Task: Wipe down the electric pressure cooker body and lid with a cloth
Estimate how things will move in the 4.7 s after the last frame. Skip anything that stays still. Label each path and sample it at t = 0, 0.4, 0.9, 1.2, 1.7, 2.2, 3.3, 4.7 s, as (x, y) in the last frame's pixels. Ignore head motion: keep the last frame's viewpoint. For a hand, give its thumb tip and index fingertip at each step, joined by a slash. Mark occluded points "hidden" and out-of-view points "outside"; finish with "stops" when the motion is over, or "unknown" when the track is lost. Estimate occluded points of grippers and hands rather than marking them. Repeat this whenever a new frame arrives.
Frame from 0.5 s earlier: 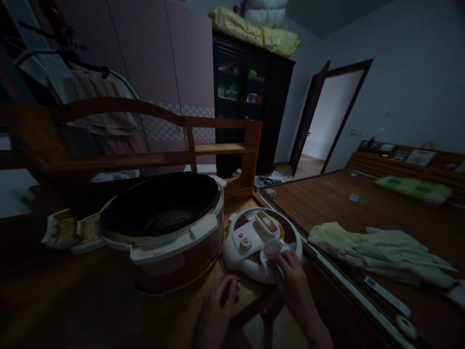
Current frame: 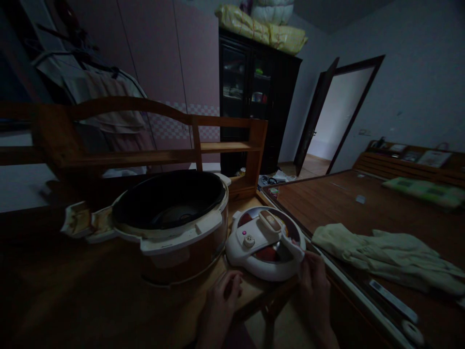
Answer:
white wiping cloth: (295, 249) (301, 246) (293, 245) (294, 253) (279, 255) (284, 251) (280, 267) (291, 247)
left hand: (239, 277)/(244, 279) (257, 246)/(260, 236) (281, 223)/(272, 210) stops
right hand: (305, 259)/(302, 254) (296, 266)/(289, 251) (290, 258)/(289, 245) (297, 254)/(290, 247) (284, 261)/(278, 254) (294, 255)/(285, 241) (282, 255)/(281, 259) (296, 241)/(297, 248)

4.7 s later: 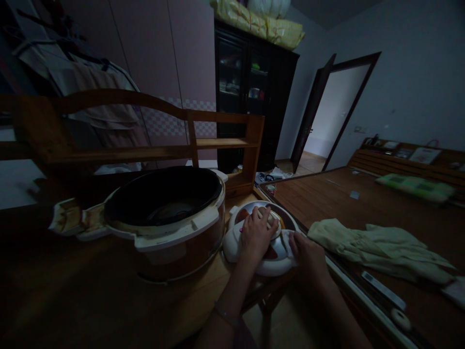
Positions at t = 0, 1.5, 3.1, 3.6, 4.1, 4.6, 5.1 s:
white wiping cloth: (288, 242) (293, 253) (311, 250) (316, 253) (320, 238) (262, 245) (255, 258)
round pressure cooker lid: (262, 236) (262, 237) (269, 245) (265, 242) (262, 239) stops
left hand: (277, 221)/(269, 207) (279, 221)/(270, 207) (287, 240)/(270, 221) (280, 224)/(260, 216) (233, 254)/(235, 250) (223, 265)/(237, 286) (235, 267)/(236, 291)
right hand: (292, 236)/(294, 243) (295, 246)/(300, 260) (312, 252)/(308, 254) (321, 249)/(318, 254) (324, 245)/(323, 234) (271, 243)/(260, 235) (264, 263)/(249, 248)

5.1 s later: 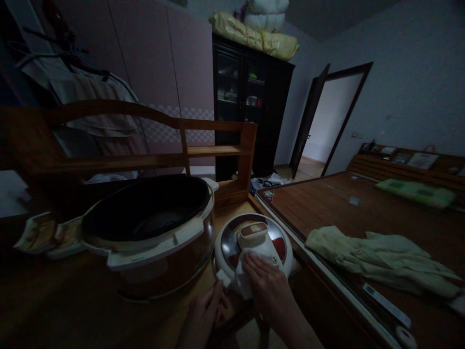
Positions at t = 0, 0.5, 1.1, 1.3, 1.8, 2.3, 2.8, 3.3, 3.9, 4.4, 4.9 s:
white wiping cloth: (244, 272) (272, 299) (275, 299) (275, 297) (276, 260) (269, 272) (289, 296) (277, 281) (271, 296) (273, 279) (282, 286)
left hand: (222, 283)/(224, 309) (221, 278)/(223, 303) (230, 286)/(225, 302) (231, 289)/(225, 307) stops
right hand: (253, 277)/(238, 261) (282, 308)/(268, 287) (282, 314)/(273, 290) (282, 311)/(276, 287) (286, 260)/(281, 246) (285, 285)/(273, 263) (307, 312)/(297, 290) (287, 300)/(282, 276) (289, 314)/(277, 292) (286, 299)/(277, 276) (295, 303)/(288, 280)

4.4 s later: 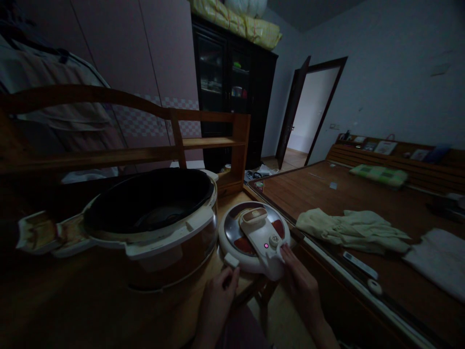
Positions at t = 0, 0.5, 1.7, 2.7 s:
white wiping cloth: (276, 255) (284, 260) (276, 232) (263, 231)
right hand: (288, 269)/(280, 252) (296, 271)/(289, 253) (283, 226)/(278, 222) (272, 230)/(266, 227)

